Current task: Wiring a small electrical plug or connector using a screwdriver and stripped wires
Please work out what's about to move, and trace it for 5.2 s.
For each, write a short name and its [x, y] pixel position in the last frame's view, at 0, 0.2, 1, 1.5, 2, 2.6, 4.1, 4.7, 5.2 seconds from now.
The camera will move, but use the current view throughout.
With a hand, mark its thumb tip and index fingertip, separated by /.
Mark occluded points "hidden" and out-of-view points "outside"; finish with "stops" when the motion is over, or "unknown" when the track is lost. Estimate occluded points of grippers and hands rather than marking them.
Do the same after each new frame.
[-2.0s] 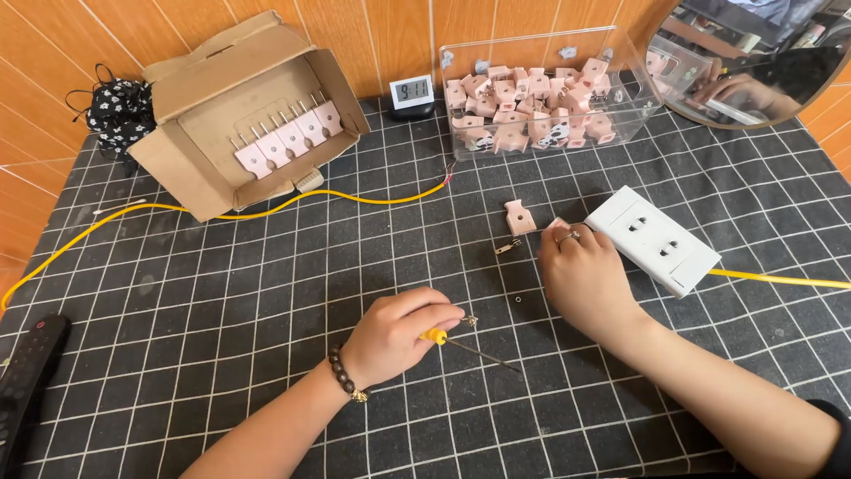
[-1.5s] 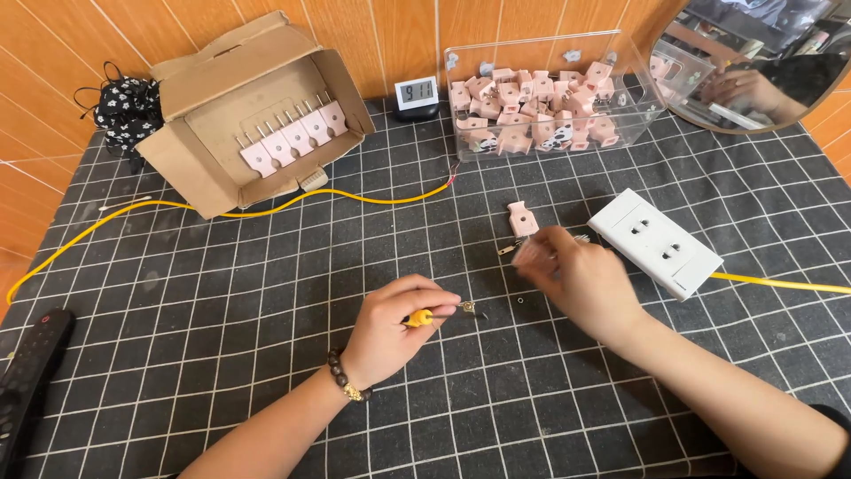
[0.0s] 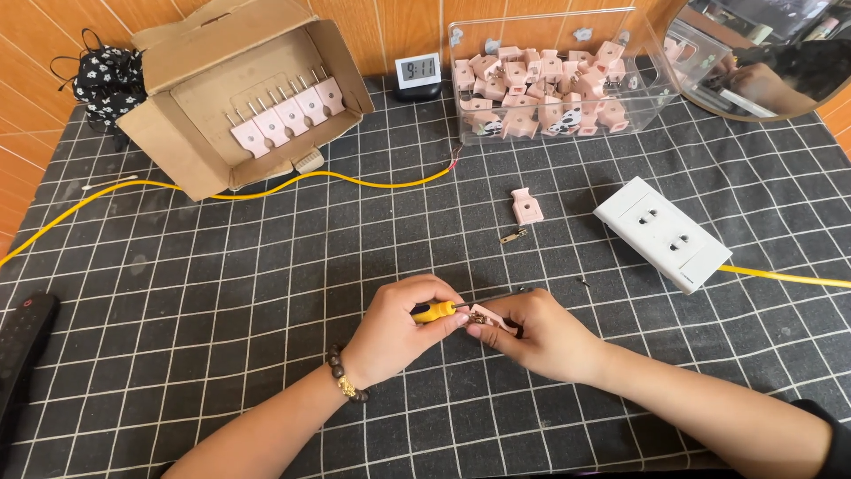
yellow-handled screwdriver: [449, 309] [438, 290] [445, 281] [448, 286] [455, 282] [453, 282] [428, 260] [436, 318] [422, 345]
pink plug base half: [491, 318] [494, 301] [531, 247] [526, 252] [525, 255] [524, 256] [548, 216] [507, 274] [492, 299]
metal plug prong: [472, 315] [470, 295] [512, 235] [508, 238] [507, 241] [506, 241] hidden [498, 255] [474, 278]
metal plug prong: [512, 237] [512, 237] hidden hidden hidden hidden [519, 237] [470, 299] [469, 303]
left hand: [462, 317]/[467, 304] [455, 300]/[443, 277] [434, 284]/[441, 277] [439, 291]/[447, 284] [454, 314]/[455, 278] [453, 314]/[441, 266] [430, 275]/[428, 249] [459, 313]/[470, 291] [452, 301]/[464, 292]
right hand: [469, 325]/[498, 347] [479, 310]/[497, 330] [515, 249]/[524, 276] [513, 254]/[521, 271] [512, 256]/[530, 279] [510, 258]/[530, 281] [541, 205]/[524, 223] [502, 266]/[477, 287] [486, 280]/[484, 321]

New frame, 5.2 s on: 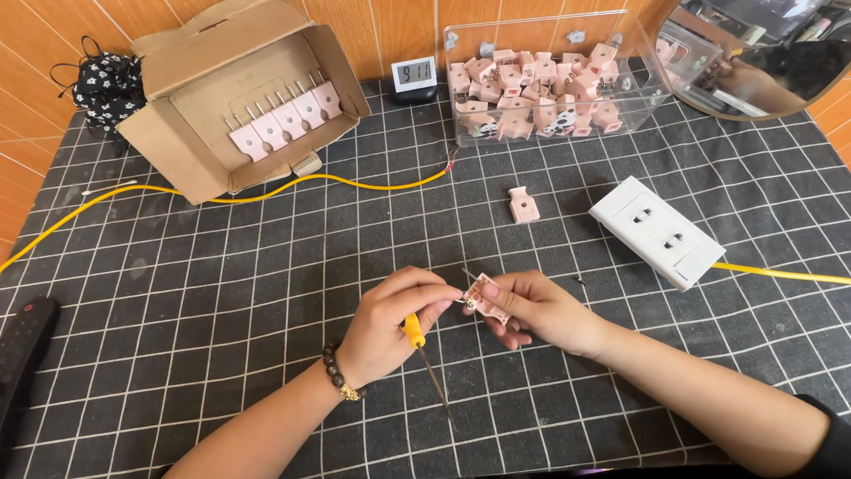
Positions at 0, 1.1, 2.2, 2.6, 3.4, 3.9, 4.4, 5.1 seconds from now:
yellow-handled screwdriver: [419, 345] [409, 245] [443, 278] [442, 273] [433, 258] [396, 227] [394, 234] [394, 234]
pink plug base half: [488, 298] [515, 253] [517, 251] [518, 248] [537, 221] [483, 301] [516, 244] [513, 264]
pink plug cover half: [523, 205] [523, 205] [523, 205] [523, 205] [523, 205] [449, 281] [446, 278] hidden
metal plug prong: [471, 278] [516, 235] [506, 236] [509, 232] hidden hidden [516, 226] [492, 250]
metal plug prong: [465, 302] [498, 243] [498, 239] [501, 235] [478, 279] [462, 311] [455, 375] [463, 294]
left hand: [448, 301]/[461, 291] [408, 262]/[402, 243] [439, 298]/[437, 263] [438, 294]/[439, 270] [424, 278]/[430, 251] [416, 271]/[434, 249] [478, 364]/[471, 328] [474, 292]/[487, 278]
right hand: [482, 280]/[480, 320] [507, 246]/[501, 276] [505, 259]/[503, 278] [509, 254]/[506, 278] [528, 231]/[522, 245] [477, 315]/[456, 304] [512, 240]/[490, 252] [498, 257]/[500, 288]

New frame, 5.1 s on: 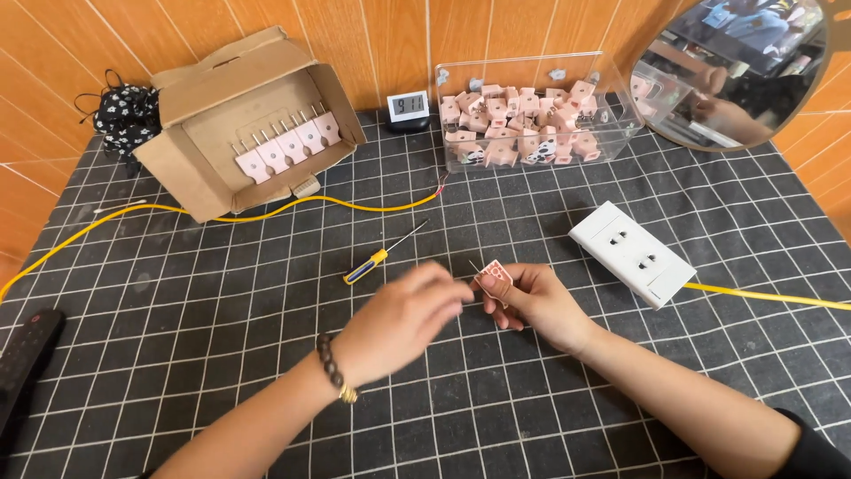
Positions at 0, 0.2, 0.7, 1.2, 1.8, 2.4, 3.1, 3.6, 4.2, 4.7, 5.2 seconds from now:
pink plug base half: [495, 281] [495, 284] [489, 295] [492, 291] [477, 312] [476, 317] [476, 314] [504, 274] [477, 291] [466, 300] [547, 275]
pink plug cover half: hidden hidden hidden hidden hidden hidden hidden [432, 305] [451, 299] [458, 302] [540, 276]
metal plug prong: [476, 267] [478, 268] [473, 278] [478, 273] hidden hidden [458, 304] [502, 252] [478, 268] [458, 270] [539, 253]
metal plug prong: [447, 308] [449, 285] [458, 299] [454, 296] [461, 309] [461, 312] [450, 310] [489, 256] [466, 270] [448, 270] [526, 258]
left hand: [457, 306]/[470, 293] [440, 285]/[451, 274] [445, 296]/[462, 289] [446, 308]/[462, 289] [450, 308]/[463, 315] [456, 310]/[470, 314] [443, 293]/[449, 284] [448, 319]/[439, 271] [470, 328]/[455, 280] [483, 330]/[458, 294] [474, 336]/[471, 281]
right hand: [481, 274]/[483, 304] [480, 275]/[464, 290] [476, 289]/[461, 294] [480, 284]/[464, 289] [456, 328]/[453, 336] [457, 335]/[458, 347] [460, 322]/[457, 335] [493, 258]/[478, 269] [492, 272]/[458, 278] [477, 301]/[448, 284] [549, 282]/[532, 267]

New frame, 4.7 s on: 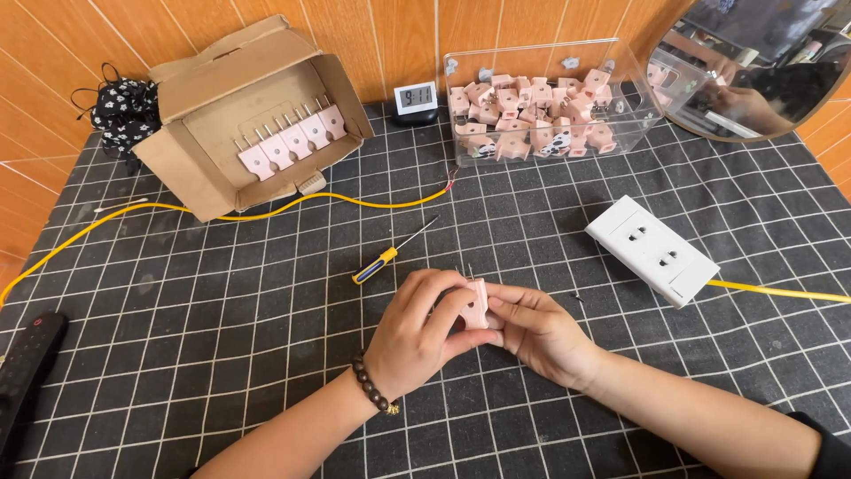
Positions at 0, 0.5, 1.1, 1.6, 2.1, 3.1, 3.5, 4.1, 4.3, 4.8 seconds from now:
pink plug base half: [481, 303] [564, 276] [469, 333] [518, 253] [500, 263] [473, 290] [473, 293] [449, 275] [451, 279] [476, 306]
pink plug cover half: [472, 305] [558, 277] [464, 333] [514, 252] [503, 263] [464, 290] [462, 293] [441, 278] [444, 281] [466, 306]
metal plug prong: [472, 271] [556, 253] [538, 236] [525, 224] [505, 237] [467, 266] [463, 272] [434, 252] [440, 255] [472, 279]
metal plug prong: [463, 273] [544, 259] [527, 239] [514, 224] [491, 239] [455, 269] [453, 273] [425, 258] [430, 259] [460, 280]
small dark screw: [577, 294] hidden hidden hidden hidden hidden hidden [471, 337] [469, 338] [473, 325]
left hand: [500, 335]/[474, 298] [490, 341]/[486, 283] [426, 277]/[431, 242] [478, 333]/[475, 330] [481, 333]/[476, 339] [466, 306]/[465, 299] [473, 305]/[464, 274] [451, 281]/[448, 263] [453, 287]/[450, 268] [475, 315]/[473, 289]
right hand: [492, 303]/[461, 285] [568, 284]/[548, 268] [469, 338]/[455, 301] [522, 246]/[502, 240] [505, 260]/[487, 258] [465, 315]/[463, 285] [464, 321]/[460, 290] [482, 335]/[473, 334] [481, 337]/[475, 338] [484, 299]/[477, 310]

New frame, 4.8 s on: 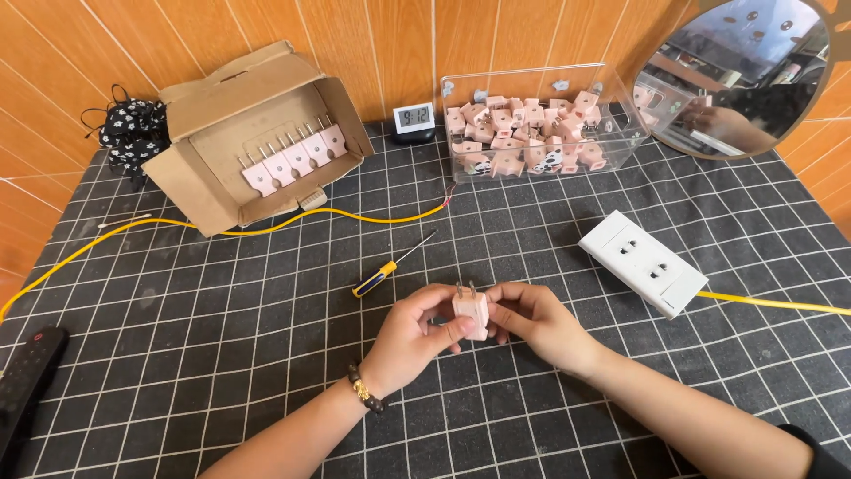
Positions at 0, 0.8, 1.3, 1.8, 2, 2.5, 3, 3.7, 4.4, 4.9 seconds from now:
yellow-handled screwdriver: [394, 265] [394, 265] [407, 254] [452, 283] [453, 284] [450, 288] [446, 280] [440, 283] [437, 282] [444, 283]
pink plug base half: [476, 315] [482, 305] [522, 247] [515, 251] [514, 252] [505, 260] stops
pink plug cover half: [467, 315] [479, 300] [524, 243] [521, 248] [520, 249] [514, 259] stops
metal plug prong: [472, 289] [502, 247] [519, 223] [512, 227] [511, 229] [503, 237] [499, 239] stops
metal plug prong: [460, 290] [505, 248] [532, 224] [525, 229] [523, 230] [512, 238] [507, 239] stops
small dark screw: [474, 333] [482, 312] [520, 249] [514, 253] [512, 254] [501, 264] [498, 265] stops
left hand: [475, 323]/[473, 299] [459, 308]/[468, 285] [390, 257]/[402, 244] [438, 296]/[447, 276] [440, 293]/[451, 276] [440, 299]/[448, 279] [443, 295]/[448, 280] [421, 283]/[431, 275] [424, 282]/[432, 276] [442, 293]/[446, 283]
right hand: [483, 308]/[477, 319] [479, 329]/[476, 307] [514, 259]/[513, 250] [508, 264]/[511, 253] [507, 266]/[509, 254] [499, 277]/[511, 262] [496, 279]/[510, 264] stops

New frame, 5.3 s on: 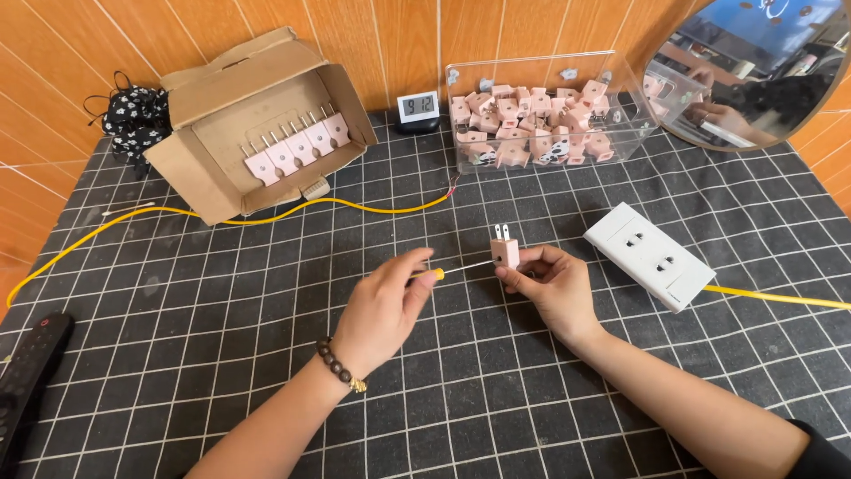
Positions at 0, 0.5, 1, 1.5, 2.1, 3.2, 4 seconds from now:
yellow-handled screwdriver: [440, 274] [439, 275] [441, 278] [445, 274] [461, 295] [452, 282] [443, 281]
pink plug base half: [503, 254] [506, 252] [509, 251] [536, 229] [531, 239] [517, 251] [382, 214]
pink plug cover half: [512, 253] [515, 251] [519, 250] [543, 225] [537, 236] [526, 247] [386, 216]
metal plug prong: [499, 232] [503, 231] [503, 229] [535, 205] [531, 214] [504, 231] hidden
metal plug prong: [505, 232] [510, 231] [511, 230] [547, 207] [544, 217] [512, 228] hidden
small dark screw: [497, 259] [501, 256] [502, 256] [534, 232] [528, 245] [513, 256] hidden
left hand: [430, 272]/[430, 254] [423, 268]/[434, 265] [432, 276]/[437, 266] [441, 294]/[444, 270] [456, 309]/[466, 297] [445, 291]/[453, 273] [370, 227]/[369, 211]
right hand: [498, 272]/[511, 260] [498, 271]/[512, 260] [500, 272]/[517, 255] [529, 242]/[532, 234] [522, 256]/[529, 243] [513, 266]/[527, 252] [488, 314]/[485, 276]

